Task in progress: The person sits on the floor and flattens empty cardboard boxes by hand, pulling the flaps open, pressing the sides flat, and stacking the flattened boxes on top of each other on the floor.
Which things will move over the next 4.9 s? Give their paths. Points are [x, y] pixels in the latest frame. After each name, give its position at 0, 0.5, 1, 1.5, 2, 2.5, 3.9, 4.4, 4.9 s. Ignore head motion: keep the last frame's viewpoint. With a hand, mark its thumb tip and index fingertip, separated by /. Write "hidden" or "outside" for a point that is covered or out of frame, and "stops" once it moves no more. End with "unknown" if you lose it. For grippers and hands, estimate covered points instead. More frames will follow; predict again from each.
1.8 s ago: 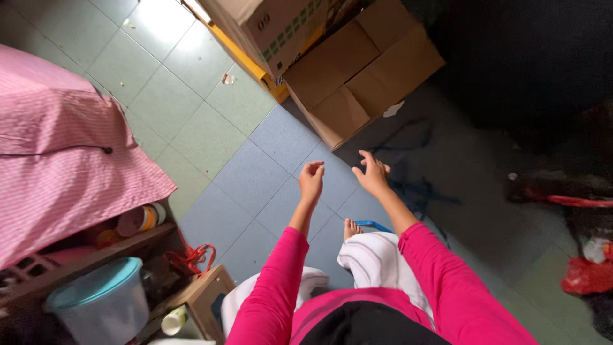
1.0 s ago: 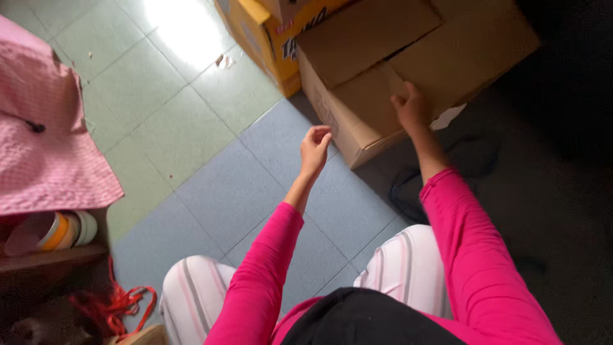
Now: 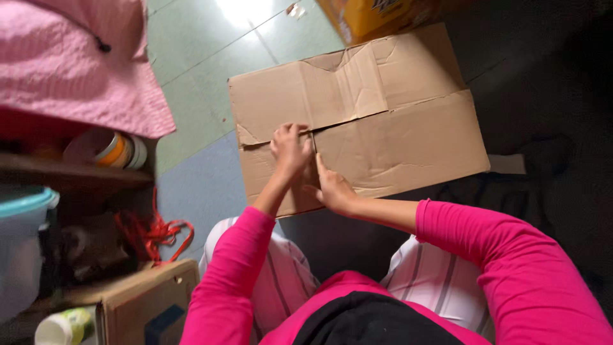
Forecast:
brown BK Delivery cardboard box: [356, 120] [362, 116] [360, 122] [352, 125] [348, 127] [347, 128] [361, 119] [359, 115] [317, 120]
left hand: [311, 141]/[305, 127] [326, 147]/[314, 117] [331, 127]/[316, 98] [374, 142]/[366, 120] [405, 143]/[382, 119] [406, 144]/[380, 118] [317, 146]/[274, 110] [305, 145]/[293, 134] [288, 138]/[279, 114]
right hand: [307, 186]/[321, 150] [352, 173]/[352, 131] [368, 104]/[374, 85] [388, 112]/[423, 65] [385, 119]/[417, 67] [392, 111]/[419, 58] [326, 97]/[315, 81] [322, 79]/[309, 68] [382, 111]/[387, 99]

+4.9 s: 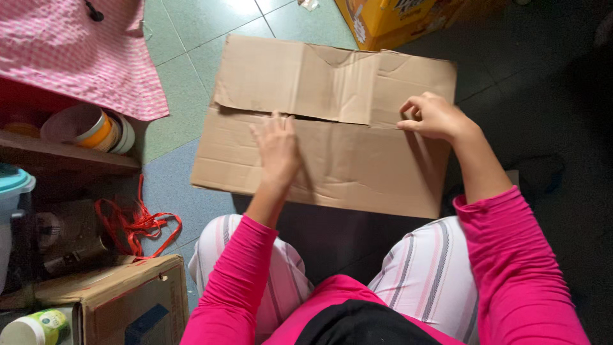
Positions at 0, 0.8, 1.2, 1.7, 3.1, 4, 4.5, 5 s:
brown BK Delivery cardboard box: [326, 125] [323, 144] [323, 136] [335, 120] [360, 108] [350, 116] [338, 111] [333, 111]
left hand: [297, 142]/[290, 115] [354, 199]/[365, 168] [354, 197]/[363, 170] [355, 191]/[365, 180] [227, 115]/[197, 99] [240, 128]/[222, 99] [411, 235]/[423, 176] [409, 135]/[403, 110]
right hand: [400, 124]/[406, 112] [360, 156]/[348, 143] [358, 163]/[376, 146] [403, 114]/[418, 114] [348, 155]/[358, 114] [377, 166]/[387, 146] [489, 159]/[534, 136] [518, 149]/[550, 116]

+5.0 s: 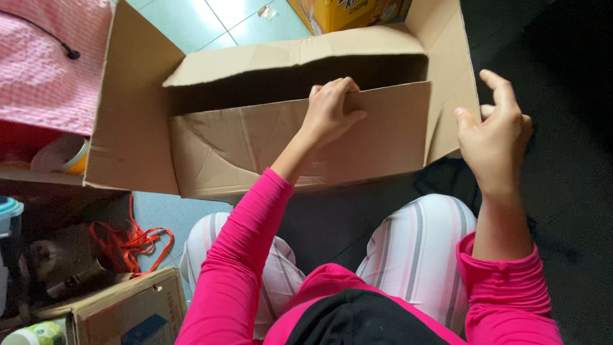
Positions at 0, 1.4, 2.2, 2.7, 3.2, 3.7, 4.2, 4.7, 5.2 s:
brown BK Delivery cardboard box: [292, 101] [346, 81] [351, 72] [344, 62] [340, 84] [348, 90] [338, 86] stops
left hand: [367, 114]/[357, 91] [192, 111]/[202, 90] [255, 160]/[271, 161] [237, 86]/[209, 75] [299, 120]/[269, 91] [299, 143]/[274, 118] [298, 153]/[281, 118] [361, 137]/[343, 83] [364, 84]/[355, 38]
right hand: [463, 109]/[485, 75] [442, 48]/outside [285, 143]/[262, 102] [334, 104]/[344, 51] [349, 157]/[357, 106] [339, 84]/[322, 17] [374, 26]/outside [356, 94]/[344, 65] [391, 119]/[413, 89]

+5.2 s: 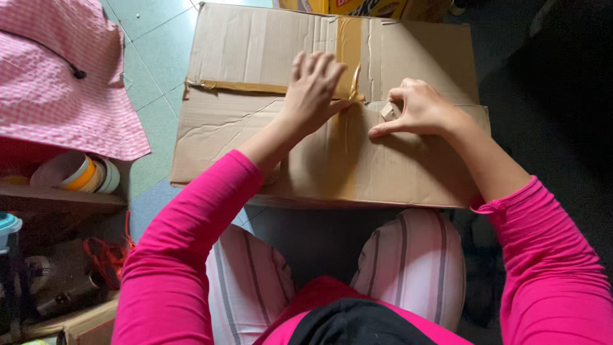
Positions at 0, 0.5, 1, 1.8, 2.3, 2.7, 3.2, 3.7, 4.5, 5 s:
brown BK Delivery cardboard box: [330, 107] [330, 126] [295, 111] [283, 121] [290, 128] [305, 127] [308, 122] [308, 115] [262, 122] [239, 137]
left hand: [350, 105]/[341, 64] [371, 184]/[356, 135] [339, 156]/[342, 148] [317, 178]/[321, 171] [327, 191]/[329, 189] [327, 196]/[333, 191] [319, 180]/[321, 165] [312, 160]/[319, 145] [249, 152]/[250, 128] [154, 212]/[133, 209]
right hand: [376, 138]/[396, 110] [386, 137]/[407, 126] [346, 134]/[399, 67] [354, 155]/[376, 136] [402, 162]/[412, 170] [441, 154]/[448, 161] [450, 144]/[476, 125] [308, 152]/[281, 109] [262, 102]/[280, 81] [249, 107]/[266, 81]

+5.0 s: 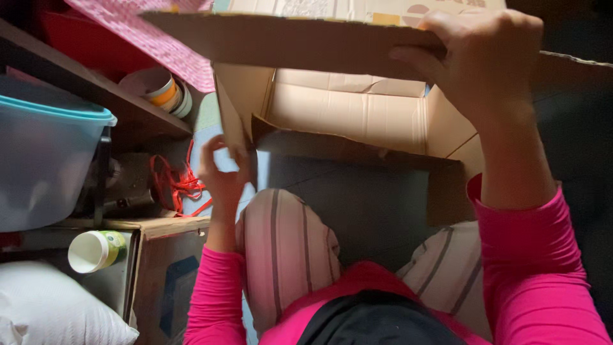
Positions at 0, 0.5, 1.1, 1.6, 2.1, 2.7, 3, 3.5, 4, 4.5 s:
brown BK Delivery cardboard box: [354, 91] [352, 103] [372, 128] [402, 134] [390, 135] [391, 133] [390, 136] [374, 134] [366, 139] [362, 142]
left hand: [240, 147]/[223, 138] [298, 151]/[305, 138] [223, 153]/[217, 146] [278, 164]/[283, 140] [344, 145]/[342, 121] [376, 169]/[356, 135] [372, 174]/[349, 139] [358, 178]/[329, 152] [369, 192]/[337, 162] [375, 184]/[353, 146]
right hand: [400, 58]/[431, 32] [365, 94]/[386, 80] [394, 205]/[382, 178] [458, 206]/[421, 184] [454, 191]/[460, 170] [478, 183]/[506, 183] [494, 173]/[499, 180] [479, 137]/[516, 124] [428, 150]/[446, 119] [395, 199]/[387, 160]

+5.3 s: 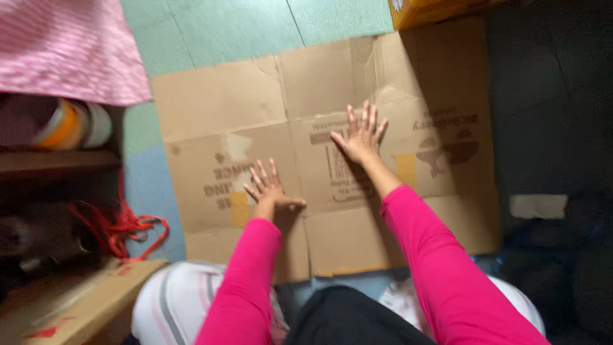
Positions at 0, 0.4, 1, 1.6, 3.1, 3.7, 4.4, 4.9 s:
brown BK Delivery cardboard box: [330, 153] [333, 156] [333, 159] [308, 181] [287, 179] stops
left hand: [311, 206]/[268, 151] [309, 206]/[269, 153] [310, 209]/[268, 153] [304, 230]/[245, 169] unknown
right hand: [319, 127]/[345, 84] [278, 155]/[292, 117] [351, 148]/[370, 117] [307, 166]/[328, 118] unknown

